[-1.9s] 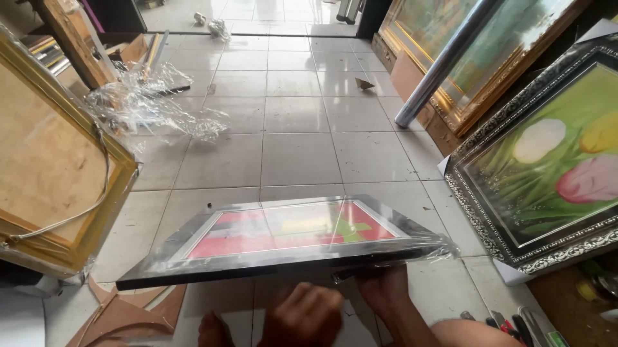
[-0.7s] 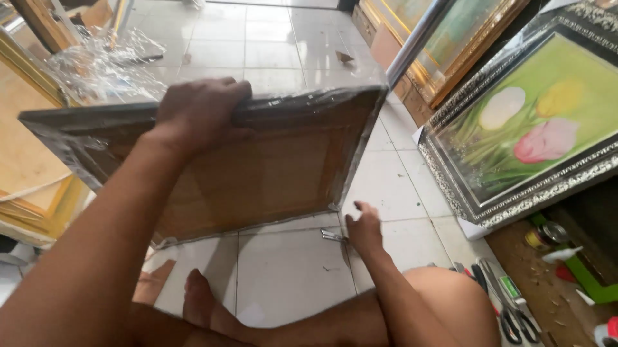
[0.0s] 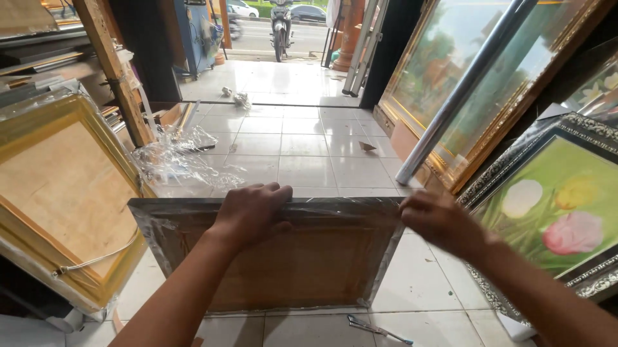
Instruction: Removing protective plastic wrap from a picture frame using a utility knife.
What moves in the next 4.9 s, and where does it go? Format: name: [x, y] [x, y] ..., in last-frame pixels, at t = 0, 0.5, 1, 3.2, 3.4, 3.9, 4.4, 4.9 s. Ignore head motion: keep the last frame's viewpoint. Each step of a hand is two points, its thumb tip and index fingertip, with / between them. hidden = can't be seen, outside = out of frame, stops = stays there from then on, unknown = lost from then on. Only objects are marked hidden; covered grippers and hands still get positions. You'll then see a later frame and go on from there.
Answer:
black plastic-wrapped picture frame: [275, 255] [272, 250] [269, 235] [253, 246] [254, 242] [252, 246] [257, 250] [259, 245]
metal stapler with blue tip: [379, 331] [379, 331] hidden [346, 286] [370, 293] [378, 222] [359, 210] [366, 207]
left hand: [285, 227]/[287, 195] [328, 219]/[306, 194] [324, 194]/[329, 190] [347, 205]/[328, 208] [346, 204]/[332, 206] [345, 205]/[335, 206] [344, 214]/[339, 209] [344, 215]/[340, 211]
right hand: [398, 216]/[404, 221] [360, 219]/[350, 181] [363, 198]/[353, 193] [359, 324]/[347, 303] [372, 288]/[361, 289] [375, 214]/[369, 219] [359, 229]/[366, 228] [360, 228]/[367, 227]

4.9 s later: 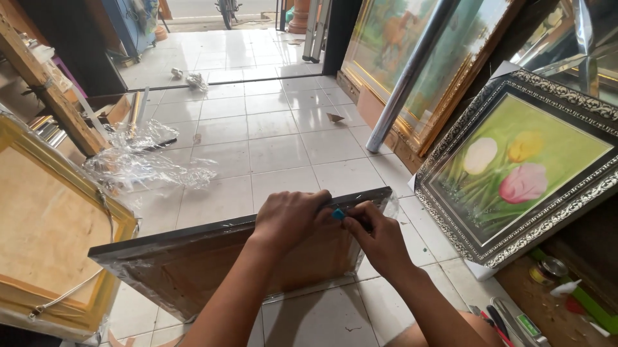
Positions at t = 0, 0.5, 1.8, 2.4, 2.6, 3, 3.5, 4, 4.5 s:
metal stapler with blue tip: [349, 217] [345, 214] [347, 218] [340, 233] [323, 218] [319, 203] [313, 212] [311, 208] [310, 205]
left hand: [326, 212]/[322, 207] [325, 210]/[326, 199] [282, 198]/[291, 197] [285, 200]/[291, 202] [306, 207]/[288, 211] [294, 197]/[283, 203] [293, 207]/[286, 210] [299, 207]/[288, 200] [295, 206]/[287, 199]
right hand: [343, 220]/[349, 217] [338, 213]/[350, 209] [354, 193]/[341, 200] [337, 196]/[330, 212] [324, 204]/[314, 205] [323, 203]/[309, 204] [316, 218]/[312, 218] [312, 211]/[317, 219] [309, 206]/[316, 219]

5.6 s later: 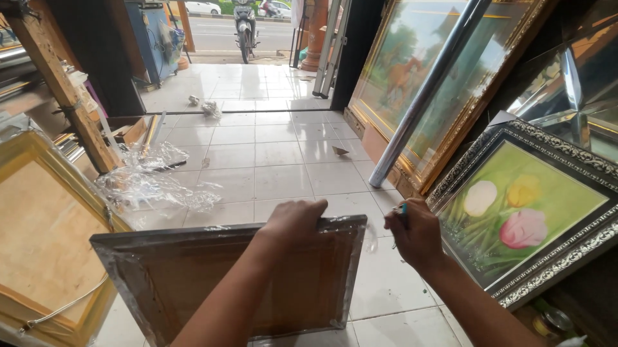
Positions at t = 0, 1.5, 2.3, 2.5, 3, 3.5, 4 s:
black plastic-wrapped picture frame: [237, 284] [241, 283] [237, 289] [232, 284] [237, 280] [245, 274] [241, 280]
metal stapler with blue tip: [402, 220] [380, 251] [381, 256] [378, 250] [383, 251] [395, 288] [409, 278]
left hand: [336, 239]/[319, 218] [357, 233]/[345, 237] [357, 225]/[348, 241] [355, 230]/[347, 238] [355, 233]/[341, 237] [351, 226]/[325, 237] [353, 241]/[340, 243]
right hand: [381, 216]/[392, 224] [363, 238]/[362, 239] [369, 240]/[363, 236] [365, 234]/[360, 233] [372, 234]/[377, 238] [405, 250]/[397, 257] [419, 239]/[396, 241]

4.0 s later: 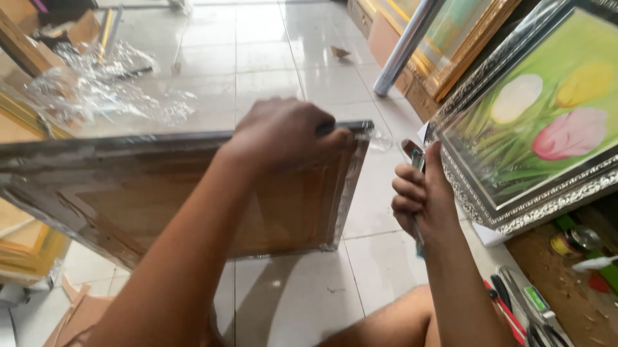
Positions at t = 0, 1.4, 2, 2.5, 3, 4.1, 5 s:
black plastic-wrapped picture frame: [188, 198] [172, 218] [169, 222] [185, 202] [221, 181] [266, 214] [266, 214]
metal stapler with blue tip: [417, 193] [373, 175] [373, 173] [381, 190] [341, 197] [352, 204] [296, 228]
left hand: [345, 143]/[328, 149] [346, 158]/[348, 147] [357, 176]/[347, 151] [337, 158]/[342, 117] [85, 205]/[122, 205] [233, 205]/[222, 200] [294, 228]/[297, 228]
right hand: [436, 144]/[404, 148] [368, 178]/[383, 169] [364, 175]/[365, 152] [356, 193]/[370, 171] [331, 201]/[334, 184] [346, 191]/[347, 188] [302, 221]/[297, 210]

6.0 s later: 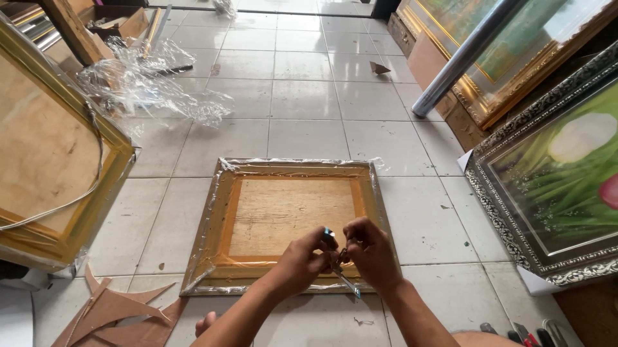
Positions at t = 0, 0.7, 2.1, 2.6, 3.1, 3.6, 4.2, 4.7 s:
metal stapler with blue tip: [337, 258] [338, 251] hidden hidden outside [536, 326] [312, 303] [292, 287]
small green staple box: hidden hidden hidden hidden hidden outside [398, 248] [318, 270]
right hand: [355, 247]/[350, 240] [348, 225]/[346, 229] unknown

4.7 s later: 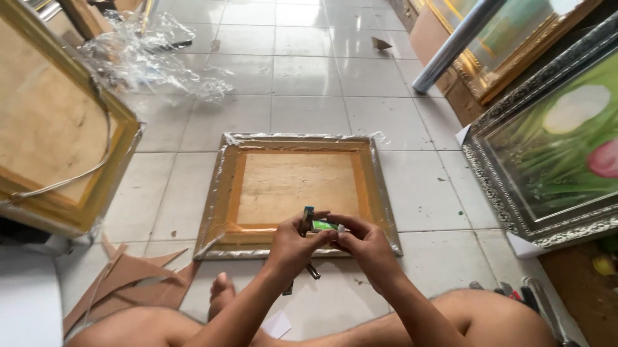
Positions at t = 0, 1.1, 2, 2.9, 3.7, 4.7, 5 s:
metal stapler with blue tip: [305, 233] [388, 189] [292, 218] [311, 224] stops
small green staple box: [325, 227] [408, 186] [314, 215] [325, 217] [325, 221] [329, 220] [331, 225]
tulip painting in ornate frame: [575, 130] [563, 89] [547, 88] stops
left hand: [335, 231]/[329, 213] [419, 191]/[410, 181] [325, 224]/[317, 205] [333, 228]/[324, 209] [333, 230]/[323, 214] [326, 229]/[324, 210] [326, 232]/[327, 214]
right hand: [341, 234]/[333, 214] [528, 182]/[540, 185] [349, 194]/[344, 193] [340, 217]/[342, 212] [334, 223]/[338, 221] [337, 227]/[334, 212] [340, 230]/[334, 214]

